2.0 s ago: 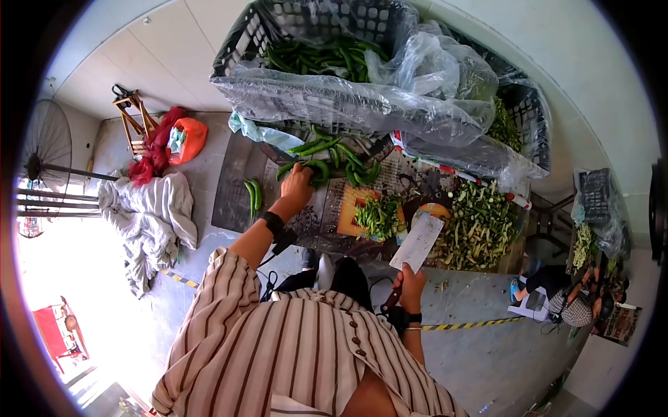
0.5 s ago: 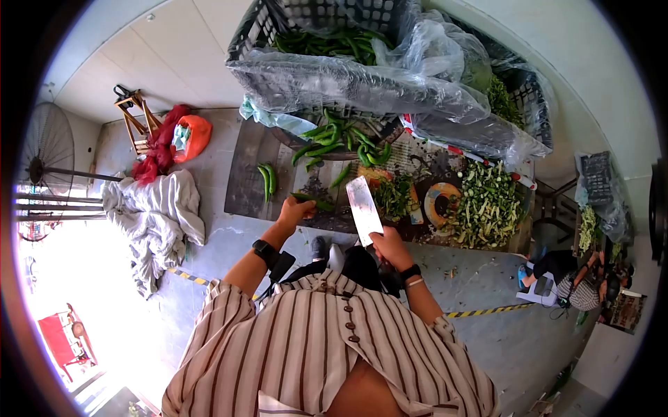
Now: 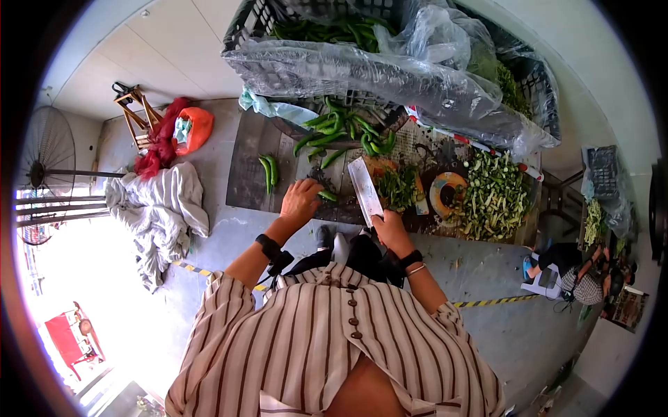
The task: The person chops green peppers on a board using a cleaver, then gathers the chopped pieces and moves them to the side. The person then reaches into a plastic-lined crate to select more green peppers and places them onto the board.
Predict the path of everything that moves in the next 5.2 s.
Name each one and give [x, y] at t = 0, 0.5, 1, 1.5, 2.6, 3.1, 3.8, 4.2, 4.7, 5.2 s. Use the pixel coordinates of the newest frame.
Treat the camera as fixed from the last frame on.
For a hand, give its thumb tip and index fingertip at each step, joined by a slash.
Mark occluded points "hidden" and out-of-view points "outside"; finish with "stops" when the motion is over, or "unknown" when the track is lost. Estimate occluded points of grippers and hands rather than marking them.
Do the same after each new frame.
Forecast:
steel cleaver: [365, 192] [339, 191] [329, 189] [367, 186] [468, 226] [367, 193] [332, 187] [329, 191] [326, 192] [324, 191]
left hand: [319, 197]/[321, 188] [326, 199]/[330, 195] [325, 198]/[330, 195] [336, 198]/[336, 186] [330, 180]/[338, 165] [322, 204]/[325, 196] [319, 210]/[322, 202] stops
right hand: [374, 218]/[376, 225] [357, 217]/[361, 220] [350, 215]/[351, 215] [372, 212]/[377, 219] [453, 244]/[449, 251] [375, 223]/[378, 226] [344, 214]/[349, 217] [341, 216]/[348, 219] stops

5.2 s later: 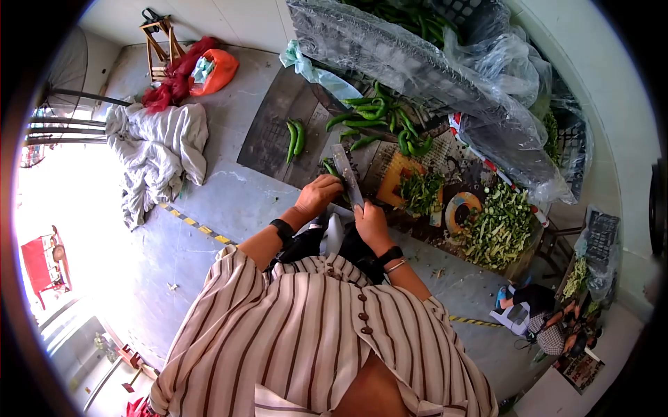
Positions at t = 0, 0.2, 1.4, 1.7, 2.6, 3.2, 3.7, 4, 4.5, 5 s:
steel cleaver: [348, 176] [346, 175] [333, 163] [330, 160] [354, 144] [384, 173] [384, 185] stops
long green pepper: [335, 174] [335, 174] [332, 173] [332, 173] [340, 179] [350, 186] [363, 192] stops
left hand: [336, 195]/[341, 189] [335, 195]/[341, 189] [336, 195]/[339, 189] [336, 194]/[339, 188] [339, 193]/[341, 189] [345, 190]/[355, 183] [356, 193]/[363, 187] stops
right hand: [355, 206]/[360, 209] [354, 205]/[359, 207] [346, 194]/[352, 196] [344, 187]/[349, 191] [359, 176]/[365, 182] [382, 202]/[384, 209] [380, 215]/[386, 223] stops

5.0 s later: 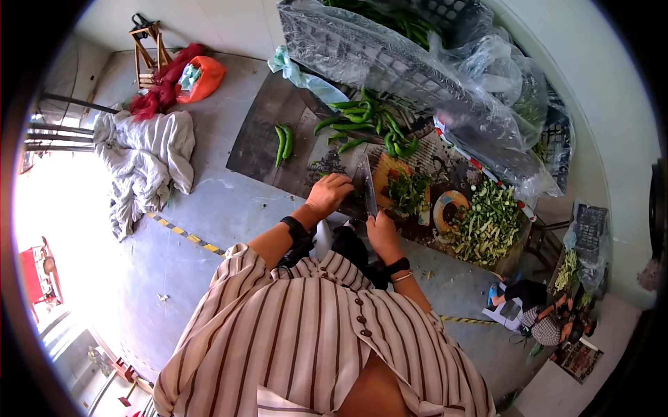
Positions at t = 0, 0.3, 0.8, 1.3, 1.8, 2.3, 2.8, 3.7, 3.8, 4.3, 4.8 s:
steel cleaver: [369, 187] [369, 186] [354, 183] [354, 181] [357, 179] [352, 171] [353, 177] [350, 167] [355, 170] [346, 167] [353, 180]
right hand: [369, 216]/[374, 220] [371, 215]/[376, 217] [369, 212]/[374, 213] [368, 212]/[373, 215] [370, 207]/[376, 211] [362, 200]/[369, 206] [365, 206]/[372, 212] [361, 198]/[367, 203] [363, 199]/[370, 204] [356, 198]/[362, 204] [363, 209]/[369, 215]

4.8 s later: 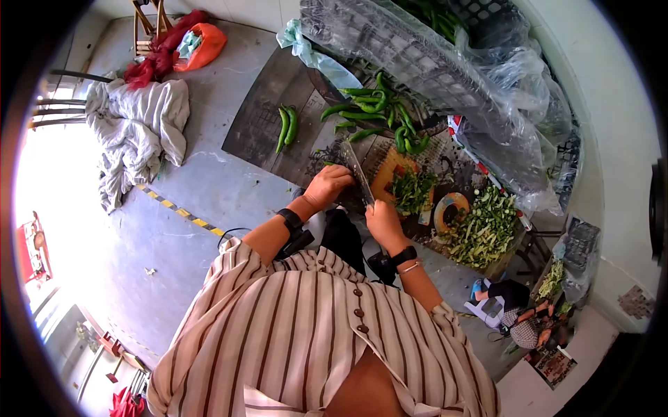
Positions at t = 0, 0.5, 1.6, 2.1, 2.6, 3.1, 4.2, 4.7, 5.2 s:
steel cleaver: [358, 173] [369, 157] [355, 171] [348, 159] [352, 169] [353, 155] [348, 166] [349, 164] [342, 147]
right hand: [366, 205]/[371, 212] [368, 190]/[373, 196] [364, 204]/[370, 208] [359, 191]/[363, 196] [364, 204]/[368, 209] [362, 189]/[368, 194] [357, 197]/[363, 202] [360, 196]/[366, 201] [351, 180]/[357, 185]

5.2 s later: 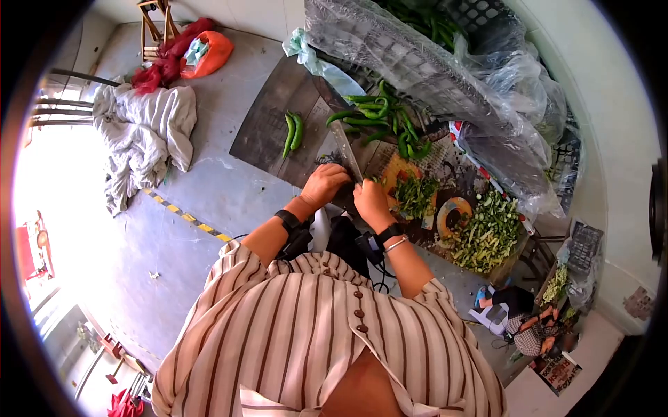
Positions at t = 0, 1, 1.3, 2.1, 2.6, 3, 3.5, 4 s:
steel cleaver: [347, 152] [356, 175] [352, 175] [352, 176] [353, 164] [348, 163] [351, 177] [350, 158]
right hand: [355, 185]/[360, 190] [363, 208]/[369, 214] [361, 206]/[365, 211] [362, 207]/[367, 212] [360, 197]/[365, 203] [352, 194]/[358, 199] [358, 207]/[363, 212] [357, 192]/[363, 197]

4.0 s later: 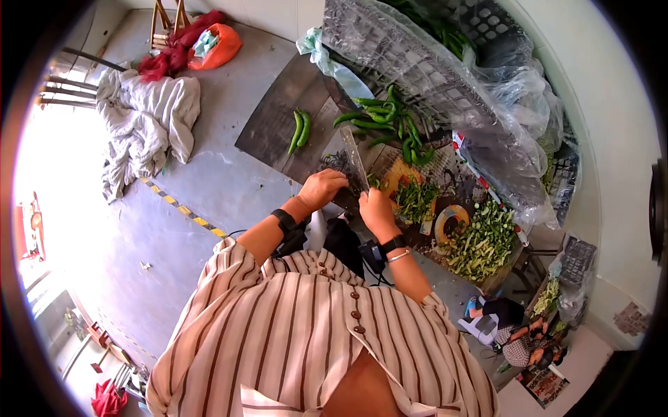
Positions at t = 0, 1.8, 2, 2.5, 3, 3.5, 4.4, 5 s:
right hand: [360, 193]/[366, 199] [356, 203]/[361, 210] [353, 193]/[359, 199] [358, 204]/[363, 211] [359, 190]/[364, 197] [356, 201]/[362, 206] [352, 187]/[357, 193] [347, 190]/[352, 194]

